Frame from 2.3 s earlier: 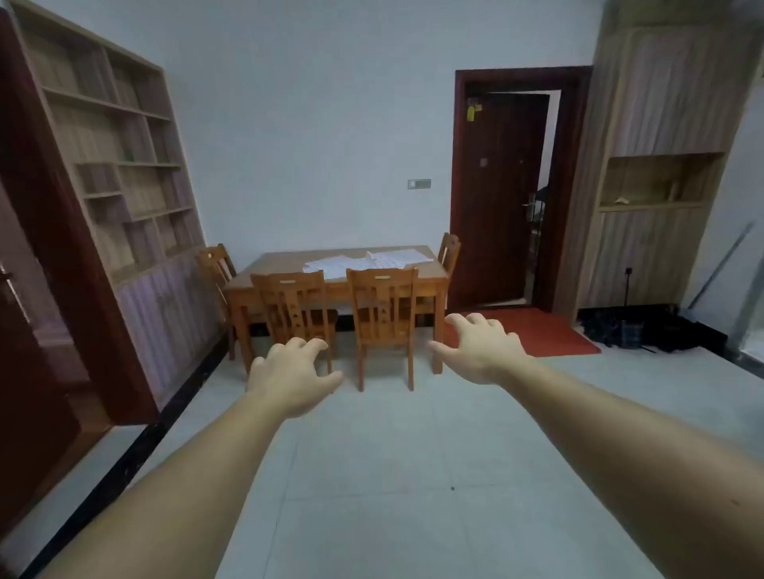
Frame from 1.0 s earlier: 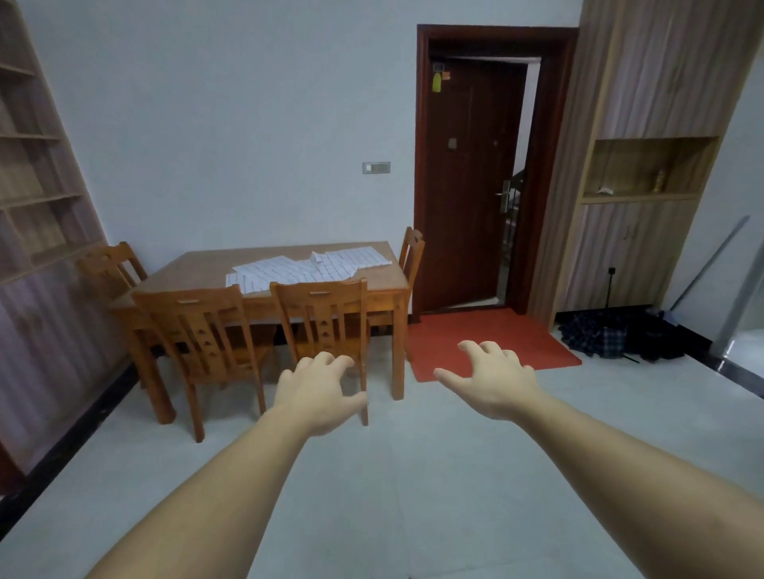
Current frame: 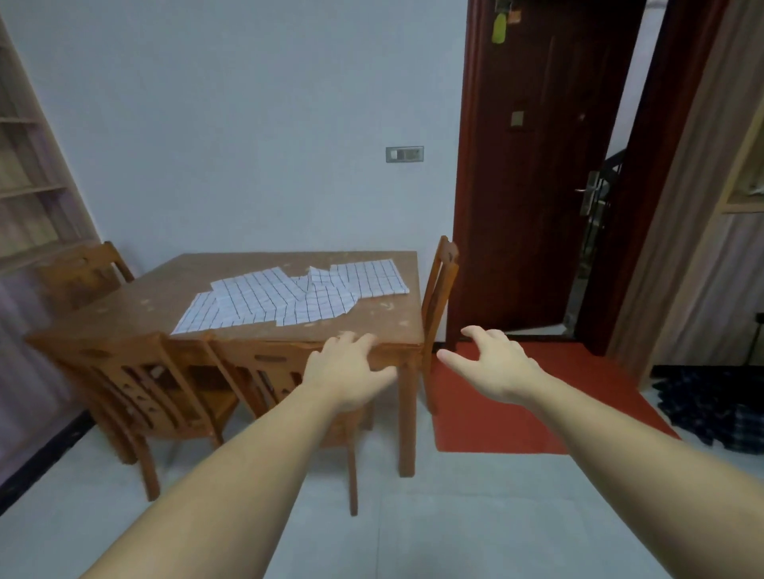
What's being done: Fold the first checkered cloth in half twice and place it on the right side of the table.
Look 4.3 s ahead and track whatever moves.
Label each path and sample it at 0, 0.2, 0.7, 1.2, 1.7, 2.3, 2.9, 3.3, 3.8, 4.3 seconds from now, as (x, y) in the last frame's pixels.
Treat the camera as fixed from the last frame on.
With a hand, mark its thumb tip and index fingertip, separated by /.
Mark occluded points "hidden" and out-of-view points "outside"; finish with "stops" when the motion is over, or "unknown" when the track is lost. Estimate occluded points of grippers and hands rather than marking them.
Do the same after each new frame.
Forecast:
white checkered cloth: (371, 278) (371, 278) (371, 278) (371, 278) (371, 278) (371, 278) (374, 276) (373, 271) (377, 270) (373, 256)
left hand: (394, 363)/(378, 334) (397, 322)/(384, 304) (415, 260)/(404, 254) (411, 245)/(399, 242) (385, 259)/(373, 260) (389, 278)/(376, 283) (406, 276)/(387, 279) (398, 277)/(379, 274) (386, 281)/(385, 285) (375, 265)/(373, 265)
right hand: (439, 347)/(462, 328) (430, 304)/(447, 292) (436, 245)/(444, 241) (429, 225)/(426, 223) (394, 251)/(391, 250) (391, 279)/(383, 273) (391, 271)/(392, 274) (388, 260)/(390, 262) (401, 277)/(391, 280) (393, 254)/(391, 254)

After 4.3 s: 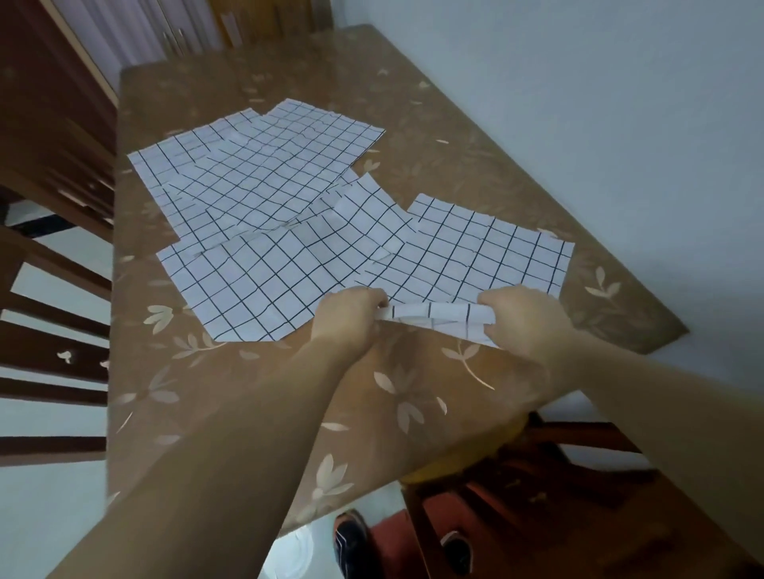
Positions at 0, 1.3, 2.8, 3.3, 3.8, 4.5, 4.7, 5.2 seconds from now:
white checkered cloth: (472, 265) (457, 241) (454, 328) (457, 324) (465, 316) (445, 320) stops
left hand: (369, 311)/(384, 302) (210, 178)/(206, 204) (394, 272)/(390, 251) (470, 338)/(451, 300) (444, 327)/(438, 289) (403, 367)/(398, 326) (405, 392)/(397, 350) (406, 426)/(406, 383)
right hand: (490, 318)/(484, 315) (656, 136)/(661, 175) unknown

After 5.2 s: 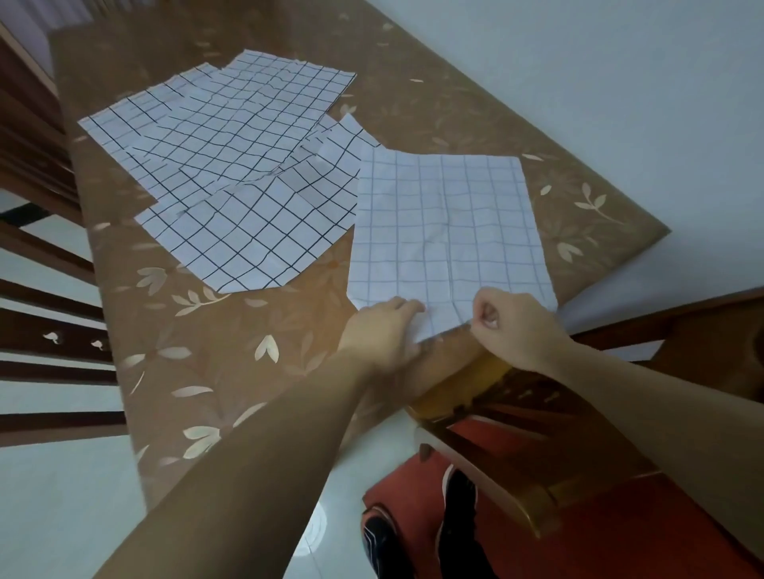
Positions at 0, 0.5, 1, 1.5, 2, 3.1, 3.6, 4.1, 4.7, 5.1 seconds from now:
white checkered cloth: (448, 242) (442, 233) (432, 228) (448, 237) (437, 230) (430, 233) (429, 236) (429, 236) (428, 231) (426, 227)
left hand: (430, 338)/(423, 303) (371, 273)/(377, 275) (339, 255)/(340, 263) (343, 211)/(333, 235) (349, 230)/(349, 237) (407, 229)/(401, 205) (400, 242)/(391, 216) (388, 234)/(375, 207) (427, 217)/(419, 202) (444, 280)/(436, 268)
right hand: (475, 320)/(478, 324) (455, 323)/(481, 294) (557, 292)/(547, 301) (550, 225)/(556, 215) (509, 234)/(510, 236) (464, 218)/(472, 199) (469, 237)/(472, 220) (470, 233)/(474, 213) (439, 200)/(434, 186) (434, 203)/(431, 182)

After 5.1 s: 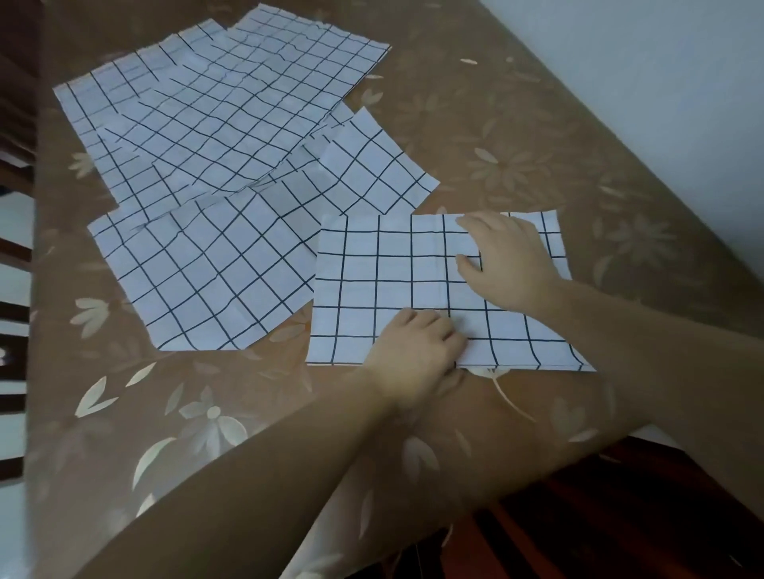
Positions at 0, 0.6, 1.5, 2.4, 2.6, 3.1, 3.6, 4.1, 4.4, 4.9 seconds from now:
white checkered cloth: (444, 290) (447, 291) (441, 331) (449, 272) (449, 284) (465, 291) (456, 325) (452, 328) (450, 333) (434, 267)
left hand: (457, 374)/(449, 351) (442, 312)/(437, 314) (390, 175)/(383, 206) (329, 232)/(327, 216) (332, 231)/(325, 230) (345, 192)/(340, 211) (438, 308)/(429, 271) (430, 311)/(398, 266) (427, 317)/(399, 270) (377, 251)/(372, 263)
right hand: (461, 256)/(462, 222) (479, 324)/(478, 288) (553, 276)/(532, 270) (583, 224)/(586, 205) (594, 235)/(584, 237) (571, 194)/(563, 208) (440, 304)/(433, 280) (448, 277)/(437, 246) (430, 278)/(425, 260) (458, 214)/(460, 220)

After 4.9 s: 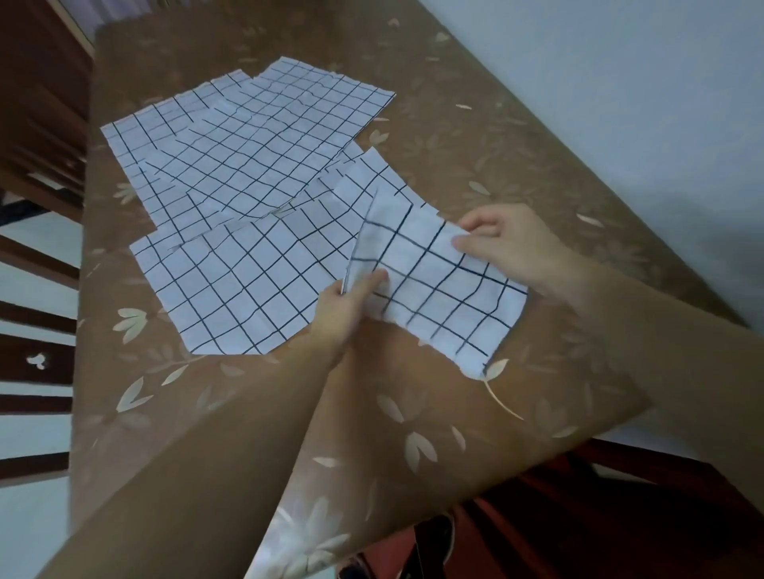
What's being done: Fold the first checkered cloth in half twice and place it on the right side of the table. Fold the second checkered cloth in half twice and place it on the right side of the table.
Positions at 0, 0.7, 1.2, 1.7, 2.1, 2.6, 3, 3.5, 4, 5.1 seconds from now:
white checkered cloth: (432, 282) (447, 334) (473, 240) (456, 345) (447, 359) (443, 361) (440, 361) (463, 357) (468, 351) (468, 351)
left hand: (384, 268)/(379, 279) (410, 313)/(405, 311) (401, 244)/(395, 240) (402, 358)/(398, 372) (396, 379)/(382, 396) (438, 365)/(432, 322) (420, 373)/(406, 322) (436, 386)/(424, 336) (262, 364)/(265, 315) (178, 333)/(190, 326)
right hand: (451, 239)/(453, 243) (506, 307)/(512, 282) (565, 226)/(562, 189) (512, 342)/(527, 337) (504, 361)/(509, 350) (456, 361)/(457, 324) (468, 374)/(472, 338) (513, 363)/(501, 326) (325, 382)/(326, 329) (213, 339)/(213, 331)

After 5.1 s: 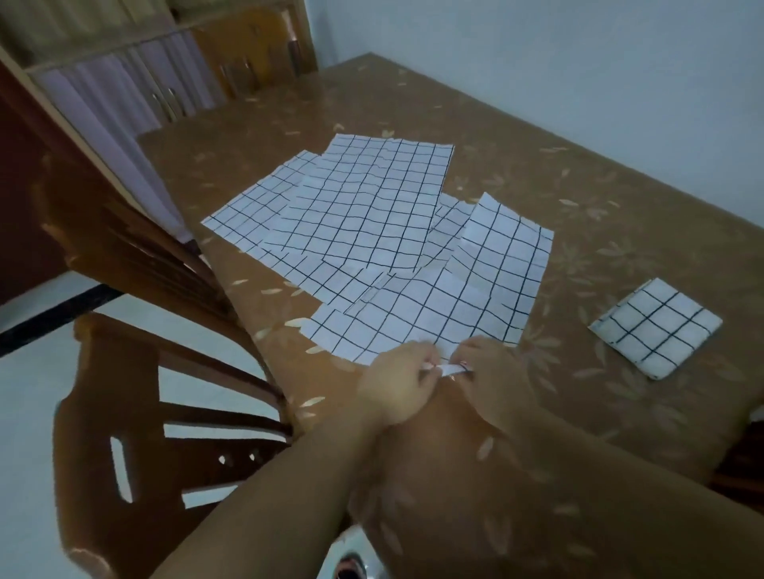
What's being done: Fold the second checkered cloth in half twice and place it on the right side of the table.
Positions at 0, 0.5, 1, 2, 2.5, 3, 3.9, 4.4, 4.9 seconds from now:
white checkered cloth: (439, 298) (455, 318) (473, 328) (549, 325) (516, 374) (490, 411) (478, 390) (490, 388) (505, 376)
left hand: (439, 370)/(437, 363) (382, 355)/(395, 354) (390, 384)/(402, 344) (487, 239)/(503, 231) unknown
right hand: (456, 371)/(449, 365) (441, 431)/(465, 383) (534, 403)/(523, 390) unknown

